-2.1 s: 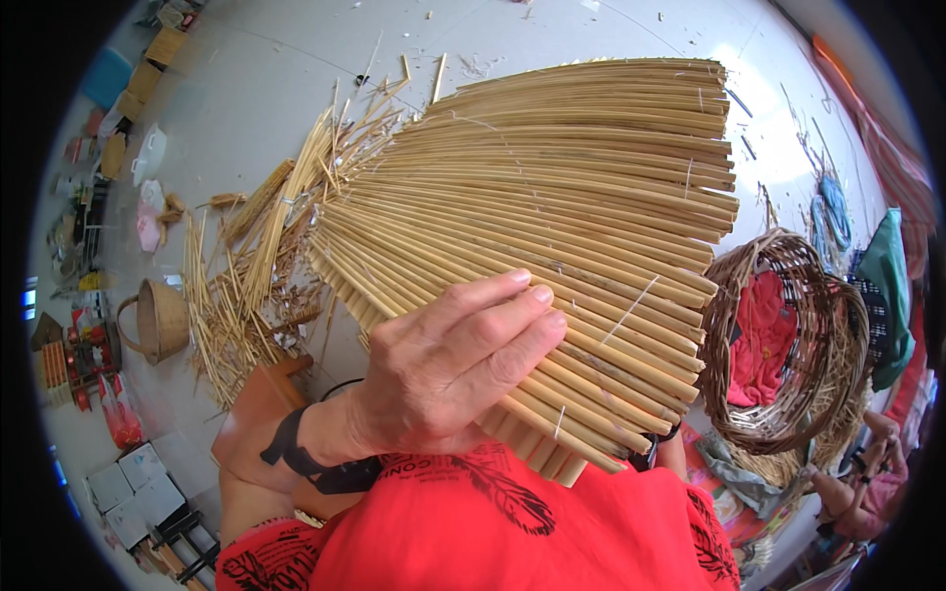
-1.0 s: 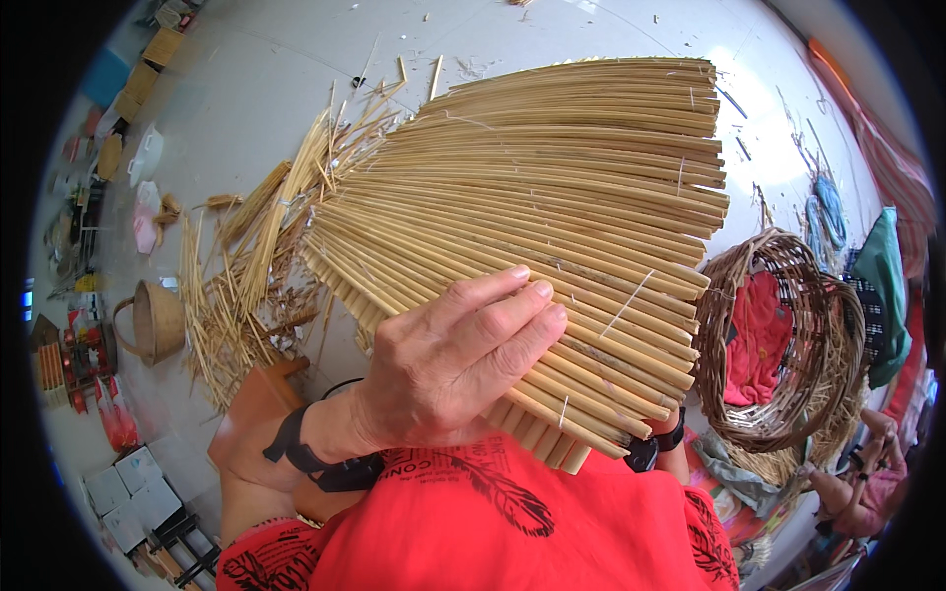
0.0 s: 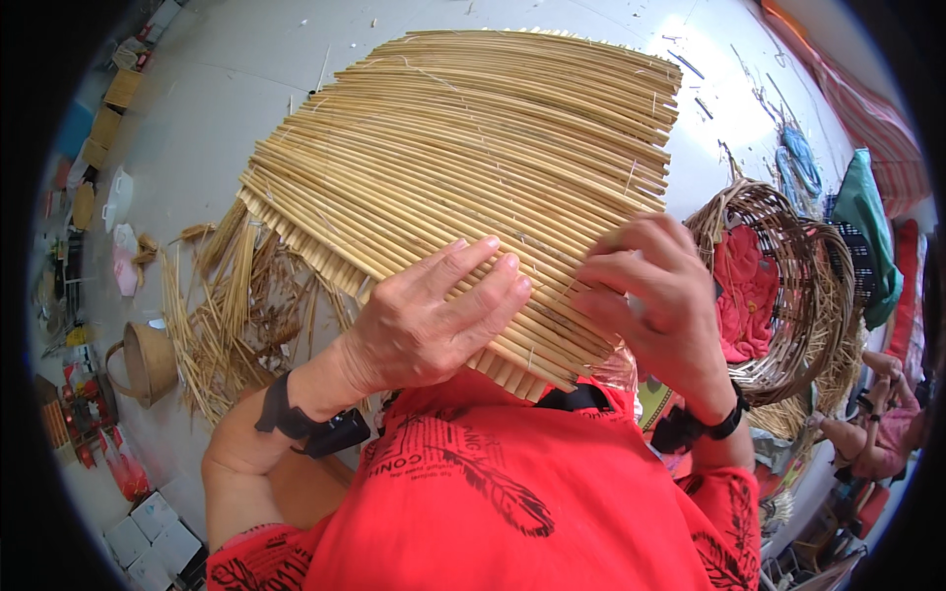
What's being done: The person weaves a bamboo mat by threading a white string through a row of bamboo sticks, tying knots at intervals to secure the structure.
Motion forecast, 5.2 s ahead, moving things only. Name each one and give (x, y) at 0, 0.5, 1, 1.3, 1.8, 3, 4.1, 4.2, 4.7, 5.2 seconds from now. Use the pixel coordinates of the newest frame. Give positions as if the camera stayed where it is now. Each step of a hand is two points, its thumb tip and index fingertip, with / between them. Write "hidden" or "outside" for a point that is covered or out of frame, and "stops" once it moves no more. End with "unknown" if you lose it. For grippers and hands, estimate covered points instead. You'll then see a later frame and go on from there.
bamboo stick mat: (480, 180) (465, 167) (456, 167) (458, 158) (471, 154) (451, 163) (466, 206) stops
white string with needle: (544, 266) (543, 277) (556, 221) (541, 219) (570, 223) (579, 234) (528, 274) stops
left hand: (486, 317)/(518, 282) (483, 316)/(511, 285) (477, 324)/(506, 287) (530, 333)/(511, 287) (542, 286)/(537, 276) (482, 331)/(507, 308) (456, 340)/(474, 323) stops
right hand: (601, 291)/(604, 274) (549, 288)/(555, 282) (662, 104)/(640, 118) (611, 145)/(604, 149) (671, 152)/(654, 162) (663, 113)/(655, 123) (560, 334)/(549, 322) (559, 336)/(550, 322) (558, 345)/(566, 331) (558, 330)/(529, 323)

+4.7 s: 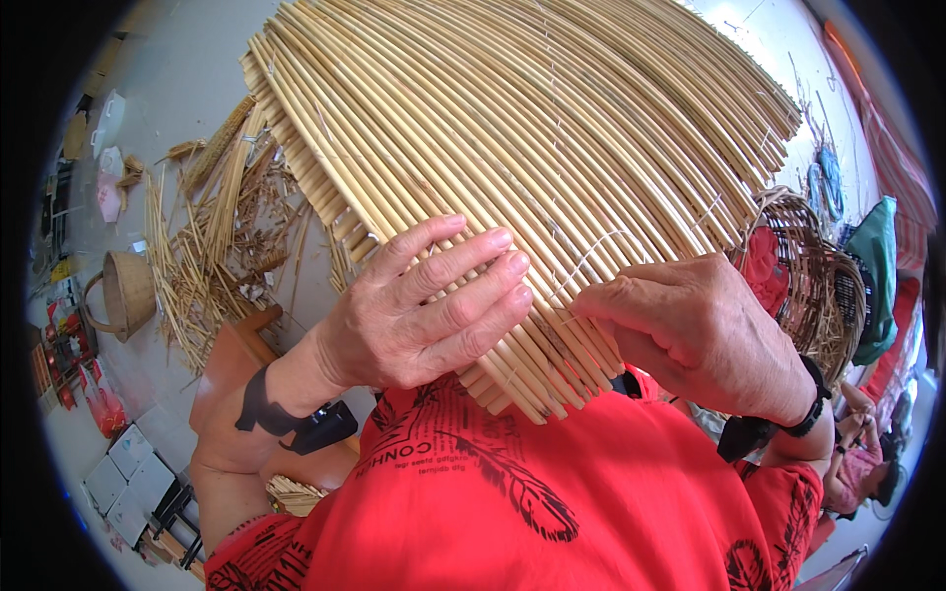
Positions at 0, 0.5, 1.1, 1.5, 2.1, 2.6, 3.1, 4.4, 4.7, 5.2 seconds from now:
bamboo stick mat: (525, 155) (527, 156) (518, 145) (416, 152) (610, 27) (642, 28) (633, 25) (622, 30) (628, 28) (577, 17)
white string with needle: (590, 251) (591, 251) (538, 258) (536, 282) hidden hidden hidden hidden hidden hidden
left hand: (489, 314)/(515, 299) (488, 316)/(516, 299) (483, 317)/(508, 298) (426, 282)/(465, 241) (714, 20)/(719, 18) (750, 32)/(724, 27) (738, 37)/(720, 33) (728, 41)/(721, 33) (723, 39)/(718, 34) (660, 16)/(685, 17)
right hand: (617, 341)/(633, 329) (621, 324)/(591, 310) (579, 295)/(581, 303) (559, 242)/(539, 248) (814, 128)/(777, 104) (782, 125)/(751, 97) (778, 138)/(747, 103) (755, 113)/(737, 108) (748, 106)/(734, 111) (700, 78)/(690, 93)

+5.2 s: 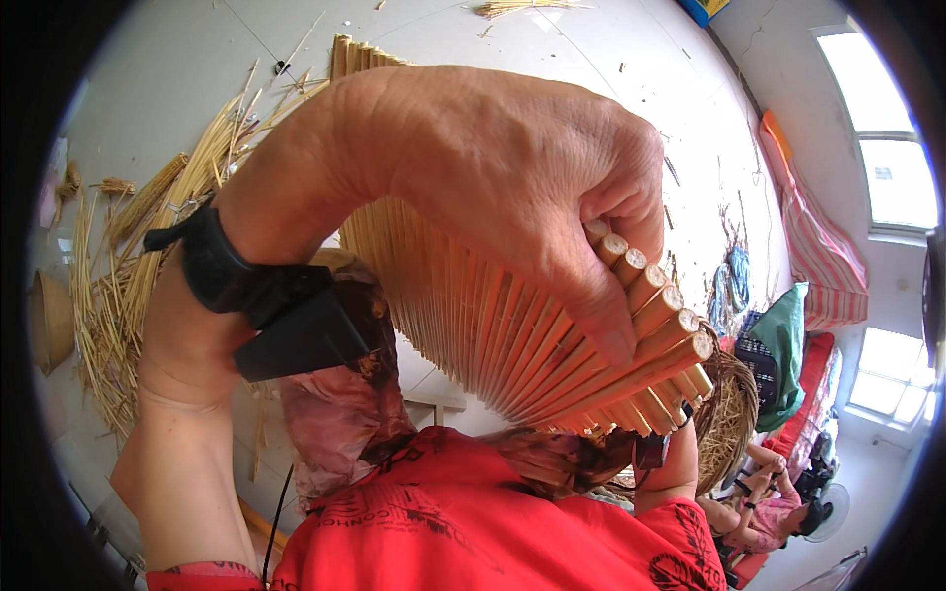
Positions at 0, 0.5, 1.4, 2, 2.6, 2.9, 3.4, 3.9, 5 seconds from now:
bamboo stick mat: (488, 303) (478, 333) (466, 402) (455, 360) (461, 342) (471, 331) (503, 276) (533, 236) (537, 241)
left hand: (575, 317)/(604, 308) (560, 336)/(594, 330) (530, 400)/(523, 355) (521, 355)/(566, 347) (526, 319)/(575, 321) (539, 320)/(585, 320) (627, 290)/(608, 266) (653, 251)/(628, 238) (663, 256)/(643, 234)
right hand: (603, 321)/(588, 332) (601, 340)/(578, 340) (576, 368)/(563, 371) (559, 342)/(552, 346) (557, 327)/(556, 329) (565, 328)/(559, 328) (624, 361)/(607, 352) (646, 359)/(630, 351) (650, 360)/(630, 345)

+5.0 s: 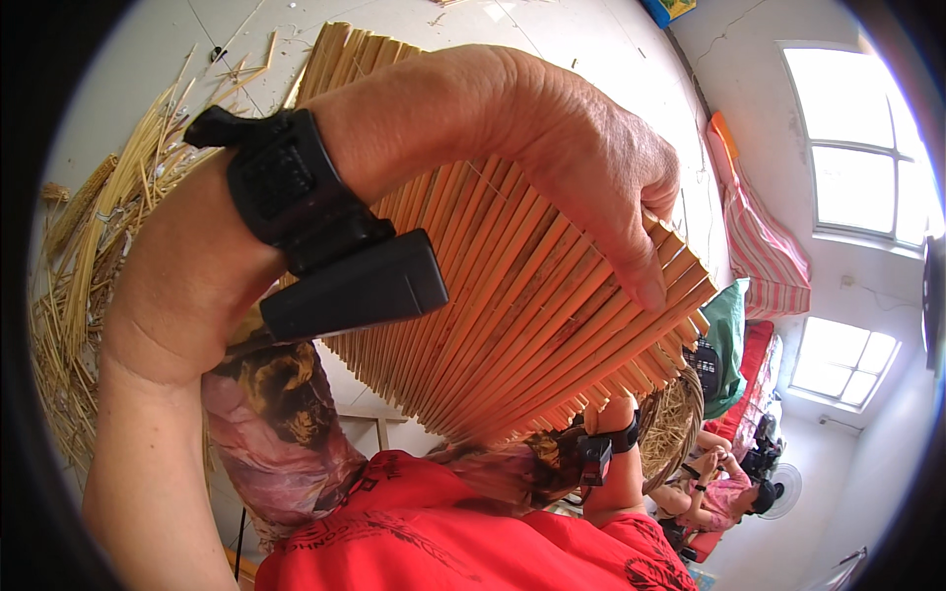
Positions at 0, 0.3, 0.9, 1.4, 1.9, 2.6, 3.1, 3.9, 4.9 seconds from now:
bamboo stick mat: (495, 281) (496, 281) (494, 279) (494, 282) (482, 309) (479, 369) (475, 369) (432, 437) (301, 433)
left hand: (645, 310)/(614, 272) (648, 319)/(618, 274) (647, 313)/(613, 272) (639, 300)/(610, 269) (625, 331)/(595, 290) (563, 356)/(566, 329) (544, 351)/(557, 326) (525, 386)/(506, 299) unknown
right hand: (613, 397)/(590, 381) (615, 397)/(590, 381) (620, 402)/(592, 382) (620, 400)/(590, 376) (630, 393)/(595, 363) (635, 414)/(588, 372) (634, 394)/(577, 347) (682, 455)/(695, 432) (409, 470)/(394, 462)

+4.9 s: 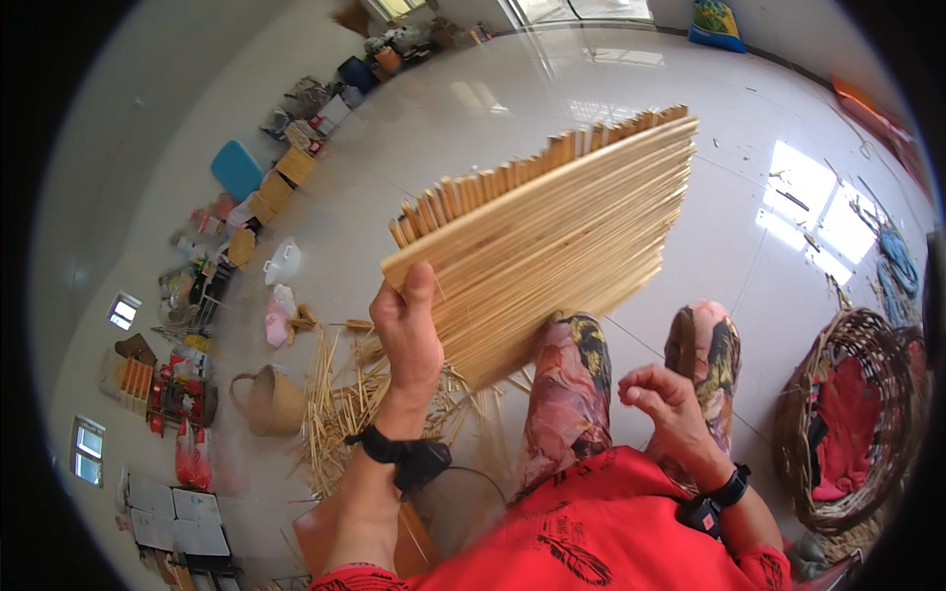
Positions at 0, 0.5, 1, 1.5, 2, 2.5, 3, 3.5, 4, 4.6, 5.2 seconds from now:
bamboo stick mat: (547, 236) (639, 356) (643, 354) (647, 349) (648, 351) (644, 352) (650, 350) (653, 352) (654, 352) (653, 346) (649, 343)
white string with needle: hidden (643, 389) (646, 407) (652, 406) (657, 405) (654, 405) (671, 408) (669, 415) hidden hidden hidden
left hand: (423, 272)/(435, 282) (612, 444)/(624, 423) (622, 461)/(632, 450) (635, 458)/(643, 444) (636, 459)/(647, 445) (638, 455)/(645, 442) (644, 450)/(653, 436) (650, 445)/(657, 433) (644, 445)/(656, 431) (652, 447)/(660, 434) (653, 448)/(660, 431)
right hand: (633, 392)/(625, 390) (680, 443)/(671, 420) (662, 453)/(656, 437) (656, 470)/(659, 432) (653, 484)/(649, 451) (652, 486)/(648, 455) (710, 434)/(685, 417) (689, 448)/(665, 436) (797, 394)/(789, 402) (674, 451)/(676, 435) (657, 455)/(657, 429)

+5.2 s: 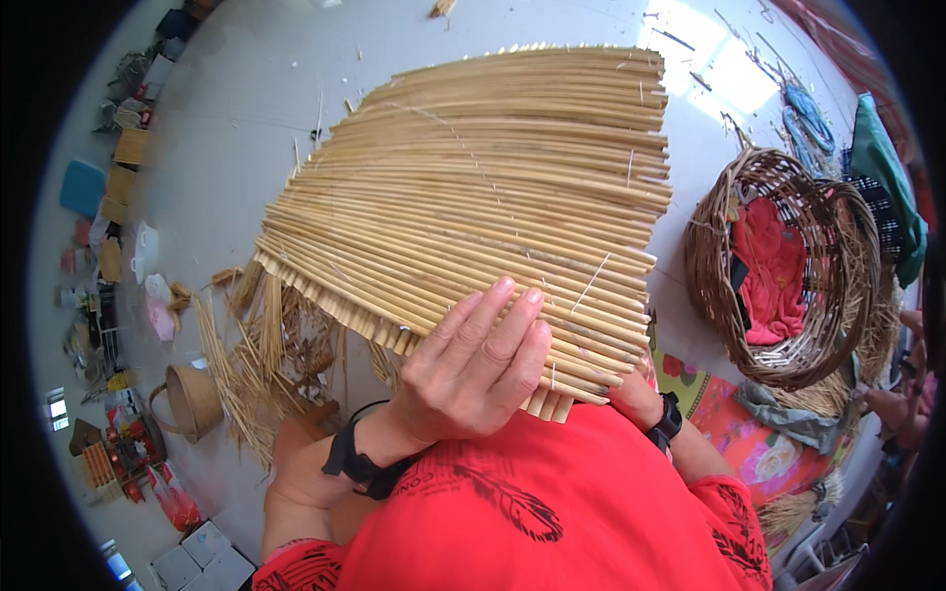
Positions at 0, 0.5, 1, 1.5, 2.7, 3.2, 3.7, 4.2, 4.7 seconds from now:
bamboo stick mat: (491, 210) (490, 205) (494, 203) (375, 51) (369, 49) (371, 51) (387, 66) (494, 199) (496, 207)
white string with needle: hidden hidden hidden (302, 148) (300, 137) (308, 130) (335, 151) hidden hidden
left hand: (532, 348)/(535, 327) (532, 351)/(532, 334) (495, 324)/(502, 278) (226, 131)/(250, 125) (221, 131)/(250, 125) (230, 133)/(255, 134) (278, 178)/(273, 165) (478, 331)/(479, 302) (491, 346)/(490, 320)
right hand: (551, 338)/(542, 306) (542, 346)/(535, 308) (643, 251)/(640, 256) (358, 113)/(363, 124) (329, 135)/(309, 113) (334, 133)/(319, 119) (358, 155)/(349, 158) (548, 337)/(532, 286) (538, 355)/(526, 309)

